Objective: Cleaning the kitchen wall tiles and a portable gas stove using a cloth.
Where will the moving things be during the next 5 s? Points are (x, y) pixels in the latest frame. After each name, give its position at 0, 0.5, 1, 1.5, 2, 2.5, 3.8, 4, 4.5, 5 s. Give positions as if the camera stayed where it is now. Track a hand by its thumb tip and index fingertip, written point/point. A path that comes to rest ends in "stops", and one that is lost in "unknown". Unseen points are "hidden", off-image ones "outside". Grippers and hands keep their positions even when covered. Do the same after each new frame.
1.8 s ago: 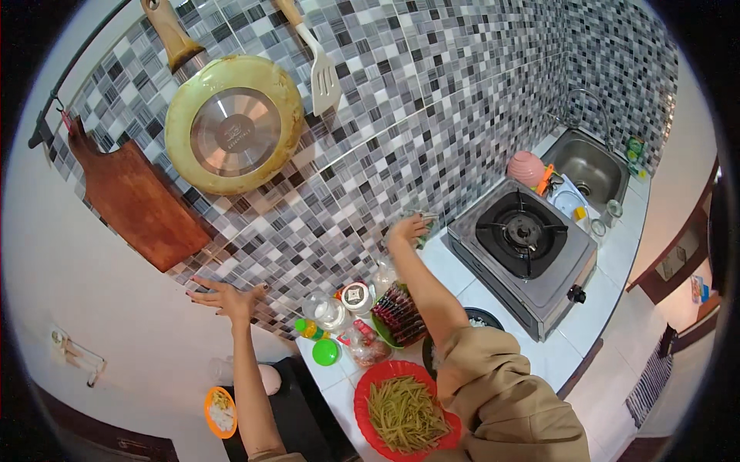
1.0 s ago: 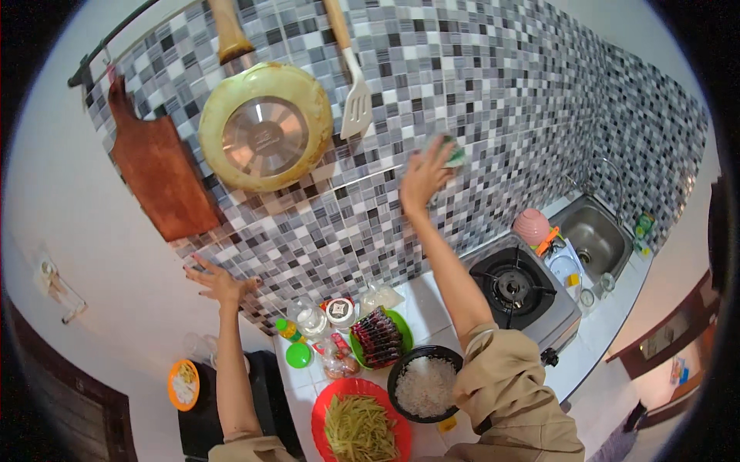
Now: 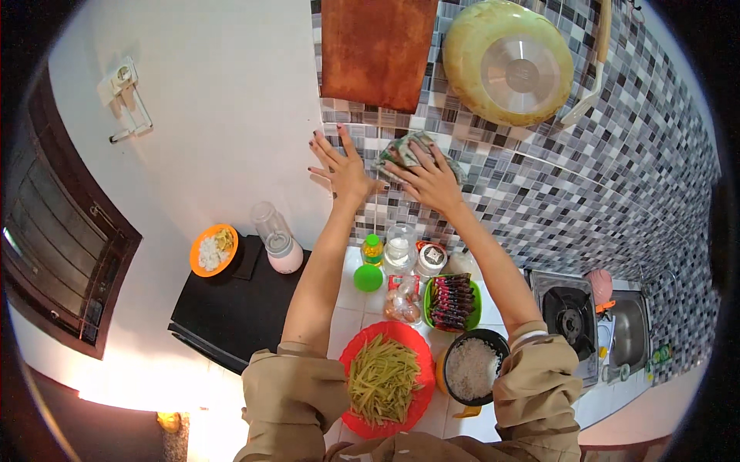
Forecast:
green checkered cloth: (419, 159) (378, 173) (343, 202) (463, 161) (526, 183) (546, 193) (645, 181) (651, 138) (666, 91) (671, 115)
right hand: (405, 179)/(389, 155) (365, 197)/(349, 177) (347, 226)/(324, 213) (435, 160)/(457, 140) (500, 171)/(526, 161) (523, 182)/(547, 178) (636, 156)/(650, 162) (634, 117)/(652, 116) (646, 65)/(659, 58) (661, 92)/(675, 95)

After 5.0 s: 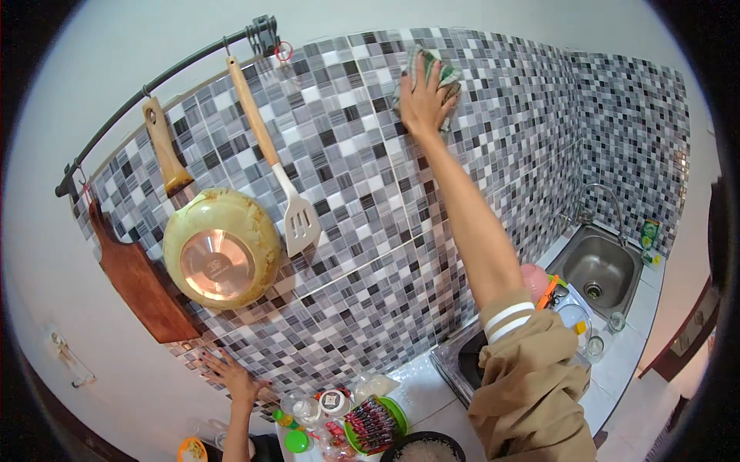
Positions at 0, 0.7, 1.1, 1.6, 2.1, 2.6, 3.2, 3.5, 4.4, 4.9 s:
green checkered cloth: (434, 81) (307, 108) (417, 82) (442, 255) (445, 287) (460, 230) (473, 221) (410, 175) (462, 133) (473, 274)
right hand: (403, 76)/(422, 55) (282, 142)/(272, 109) (388, 82)/(405, 58) (420, 257)/(440, 239) (426, 285)/(446, 274) (435, 222)/(458, 211) (447, 207)/(473, 198) (395, 198)/(392, 171) (434, 137)/(450, 115) (464, 259)/(483, 257)

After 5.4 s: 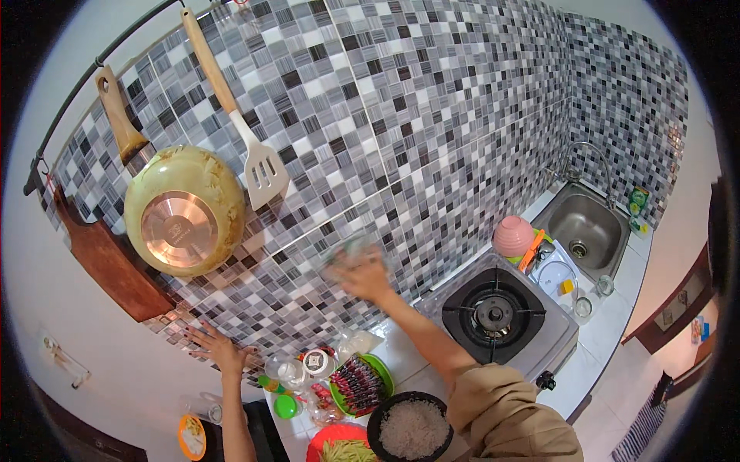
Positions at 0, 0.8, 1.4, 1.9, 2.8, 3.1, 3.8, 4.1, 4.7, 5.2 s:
green checkered cloth: (348, 256) (447, 346) (504, 445) (526, 402) (536, 343) (537, 345) (532, 342) (519, 358) (473, 371) (457, 342)
black stove burner grate: (494, 313) (494, 313) (494, 313) (494, 313) (494, 313) (495, 313) (463, 323) (448, 332) (422, 345) (407, 354)
right hand: (339, 280)/(327, 260) (457, 317)/(432, 319) (521, 446)/(519, 431) (537, 392)/(535, 374) (531, 366)/(527, 349) (529, 369)/(527, 353) (526, 363)/(520, 343) (512, 382)/(508, 360) (471, 398)/(461, 378) (439, 365)/(430, 350)

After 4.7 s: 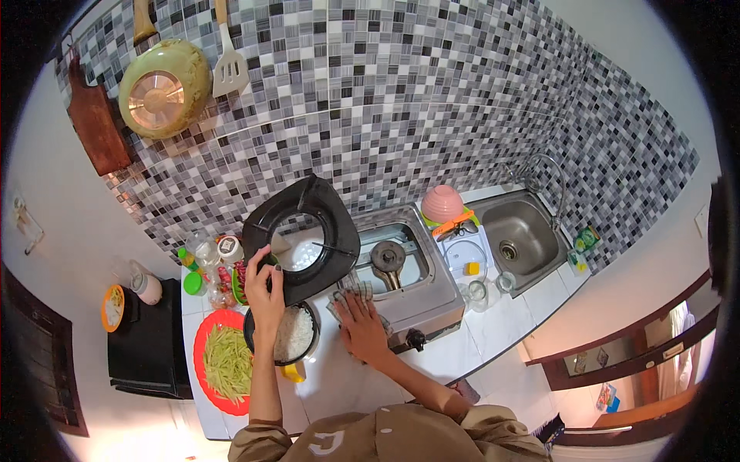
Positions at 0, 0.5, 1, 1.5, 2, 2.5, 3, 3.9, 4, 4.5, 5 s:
green checkered cloth: (353, 299) (351, 271) (381, 324) (431, 297) (430, 271) (395, 212) (344, 219) (368, 302) (368, 302) (406, 301) (431, 275)
black stove burner grate: (299, 240) (287, 243) (284, 247) (304, 248) (297, 248) (291, 246) (277, 254) (288, 263) (288, 263) (306, 265) (302, 261)
left hand: (278, 269)/(277, 274) (266, 276)/(265, 281) (263, 280)/(263, 286) (280, 280)/(278, 284) (274, 280)/(274, 285) (269, 281)/(268, 287) (258, 288)/(257, 295) (266, 291)/(264, 297) (266, 292)/(265, 297) (278, 291)/(276, 298) (277, 290)/(275, 295)
right hand: (344, 325)/(339, 301) (329, 285)/(325, 269) (387, 339)/(373, 325) (431, 306)/(425, 287) (435, 270)/(428, 253) (391, 215)/(390, 208) (326, 227)/(336, 208) (341, 315)/(341, 287) (346, 319)/(344, 292) (394, 317)/(394, 298) (434, 275)/(434, 258)

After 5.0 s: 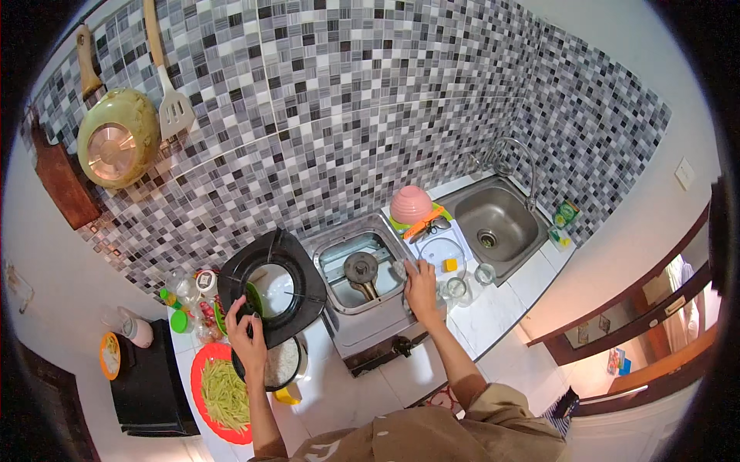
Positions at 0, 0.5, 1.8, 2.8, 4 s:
green checkered cloth: (408, 278) (354, 222) (343, 328) (408, 281) (310, 259)
black stove burner grate: (271, 289) (258, 292) (266, 296) (269, 297) (254, 296)
right hand: (411, 279)/(408, 262) (351, 224)/(349, 221) (348, 332)/(338, 320) (412, 280)/(408, 266) (305, 284)/(305, 281)

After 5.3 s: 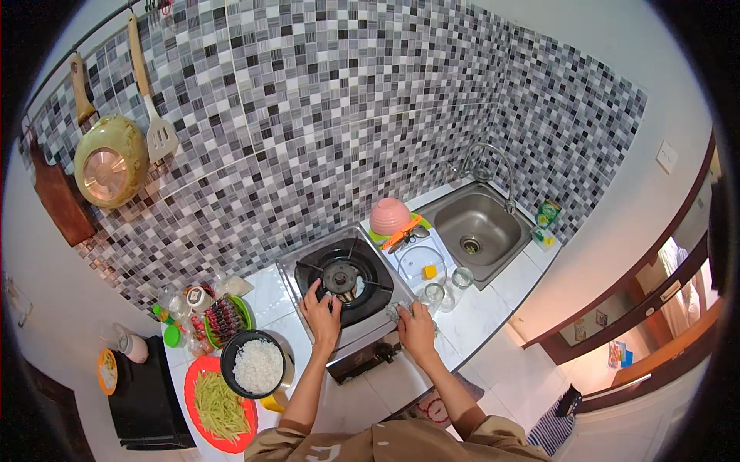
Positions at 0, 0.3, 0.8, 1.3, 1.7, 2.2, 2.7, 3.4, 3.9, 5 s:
green checkered cloth: (400, 314) (400, 312) (398, 308) (381, 297) (379, 294) (354, 307) (342, 311) (346, 311) (378, 295) (343, 302)
left hand: (337, 300)/(333, 301) (338, 297)/(333, 298) (335, 298)/(332, 297) (336, 297)/(332, 295) (334, 298)/(330, 294) (333, 300)/(329, 297) (325, 319)/(321, 311) (323, 319)/(321, 317) stops
right hand: (404, 321)/(400, 307) (403, 321)/(400, 309) (403, 314)/(399, 301) (383, 299)/(381, 290) (380, 296)/(379, 288) (359, 311)/(356, 302) (347, 318)/(343, 308) (349, 318)/(347, 309) (379, 306)/(375, 293) (344, 311)/(343, 305)

